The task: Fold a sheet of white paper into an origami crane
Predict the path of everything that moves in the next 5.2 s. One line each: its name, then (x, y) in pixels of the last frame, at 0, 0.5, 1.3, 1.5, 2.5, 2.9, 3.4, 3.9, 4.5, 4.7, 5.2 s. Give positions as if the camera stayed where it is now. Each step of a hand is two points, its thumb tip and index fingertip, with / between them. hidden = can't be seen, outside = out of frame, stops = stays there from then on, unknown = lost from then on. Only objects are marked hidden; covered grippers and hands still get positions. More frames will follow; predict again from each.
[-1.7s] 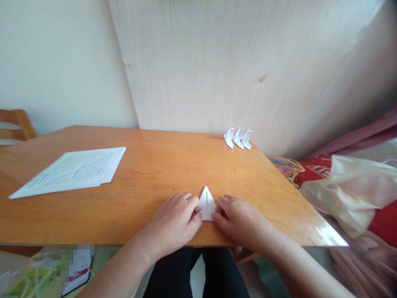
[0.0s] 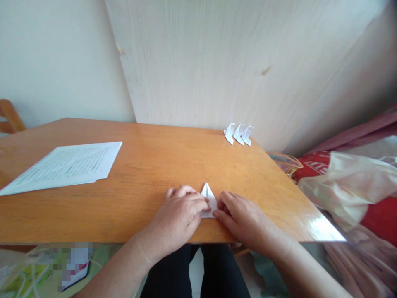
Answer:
left hand: (201, 212)/(213, 215) (201, 211)/(212, 214) (200, 211)/(211, 214) (201, 211)/(211, 214) (197, 206)/(212, 212) (198, 205)/(212, 209) (198, 208)/(213, 210) (202, 213)/(213, 210) (198, 211)/(212, 212) stops
right hand: (219, 213)/(222, 213) (231, 210)/(227, 216) (214, 231)/(212, 234) (213, 232)/(210, 235) (204, 236)/(202, 231) (204, 236)/(198, 228) (216, 214)/(211, 216) (211, 219)/(212, 214) (222, 217)/(221, 212) (227, 218)/(225, 213) (229, 213)/(226, 210)

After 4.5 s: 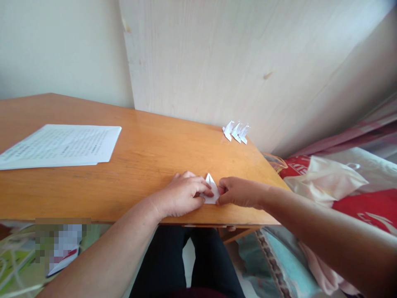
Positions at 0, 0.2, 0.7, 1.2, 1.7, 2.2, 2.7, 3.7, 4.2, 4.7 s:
left hand: (202, 198)/(215, 199) (202, 198)/(215, 197) (202, 199)/(215, 199) (203, 198)/(216, 197) (202, 198)/(217, 196) (203, 199)/(215, 198) (198, 194)/(209, 196) (198, 194)/(207, 197) (205, 198)/(204, 196) (200, 199)/(203, 196)
right hand: (223, 203)/(223, 199) (227, 204)/(226, 200) (230, 201)/(227, 197) (216, 205)/(216, 200) (214, 203)/(216, 201) (212, 205)/(214, 202) (208, 203)/(213, 205) (203, 203)/(209, 204) (210, 206)/(213, 204) (223, 206)/(227, 202)

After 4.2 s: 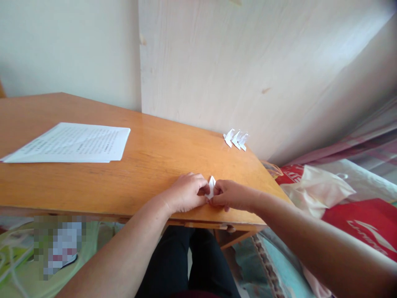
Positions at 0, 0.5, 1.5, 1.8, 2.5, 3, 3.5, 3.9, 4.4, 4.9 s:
folded white origami paper: (211, 190) (215, 193) (217, 185) (217, 185) (219, 178) (215, 175) (212, 175) stops
left hand: (211, 198)/(209, 197) (206, 198)/(209, 196) (208, 163)/(211, 163) (213, 164)/(210, 165) (212, 181)/(214, 175) (210, 166)/(211, 166) (205, 164)/(207, 163) (203, 165)/(208, 167) (204, 169)/(211, 169) (203, 169)/(208, 170)
right hand: (215, 205)/(218, 204) (227, 206)/(230, 203) (232, 172)/(236, 176) (230, 154)/(233, 158) (225, 164)/(225, 166) (223, 169)/(223, 171) (219, 177)/(217, 170) (220, 176)/(215, 170) (217, 174)/(212, 161) (219, 167)/(214, 164)

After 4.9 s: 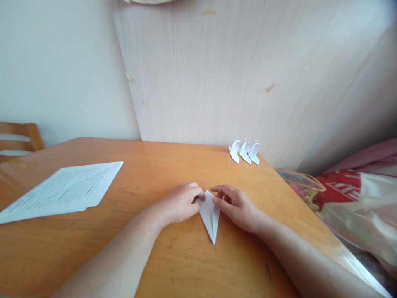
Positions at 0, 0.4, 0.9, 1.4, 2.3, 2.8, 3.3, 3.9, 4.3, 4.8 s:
left hand: (196, 204)/(204, 204) (199, 202)/(204, 204) (206, 195)/(198, 203) (190, 208)/(202, 207) (198, 213)/(204, 209) (203, 221)/(202, 209) (201, 204)/(199, 209) (197, 201)/(200, 200) (199, 201)/(202, 200) (201, 196)/(201, 197)
right hand: (215, 200)/(210, 194) (223, 208)/(215, 205) (224, 208)/(212, 203) (223, 209)/(212, 203) (226, 226)/(214, 209) (221, 208)/(221, 217) (218, 213)/(217, 205) (224, 203)/(225, 206) stops

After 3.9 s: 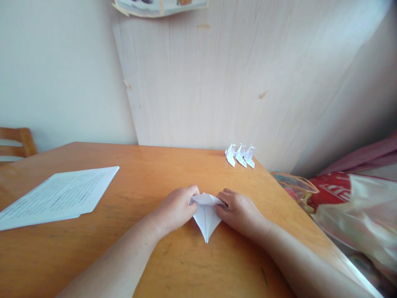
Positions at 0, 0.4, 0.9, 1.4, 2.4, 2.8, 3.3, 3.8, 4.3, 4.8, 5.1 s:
left hand: (194, 205)/(197, 204) (196, 205)/(198, 204) (197, 200)/(198, 201) (198, 201)/(200, 202) (197, 201)/(191, 205) (198, 200)/(190, 205) (200, 200)/(198, 208) (193, 189)/(193, 198) (199, 195)/(192, 200) (201, 193)/(197, 198) (202, 192)/(196, 199)

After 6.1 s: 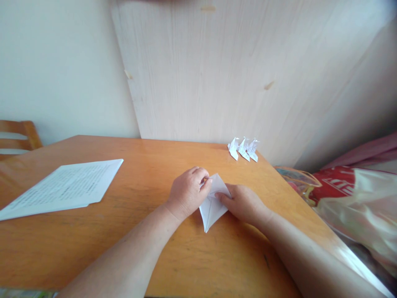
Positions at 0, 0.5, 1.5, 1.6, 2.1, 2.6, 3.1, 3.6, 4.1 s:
left hand: (209, 180)/(206, 184) (195, 187)/(198, 189) (201, 193)/(203, 195) (201, 194)/(202, 195) (200, 195)/(202, 196) (201, 196)/(201, 196) (203, 195)/(202, 196) (201, 195)/(201, 194) (203, 193)/(204, 198)
right hand: (220, 195)/(221, 198) (220, 195)/(222, 199) (219, 195)/(223, 201) (219, 195)/(224, 201) (218, 197)/(225, 202) (238, 203)/(235, 203) (232, 204)/(233, 207) (225, 201)/(231, 205) (225, 200)/(228, 202)

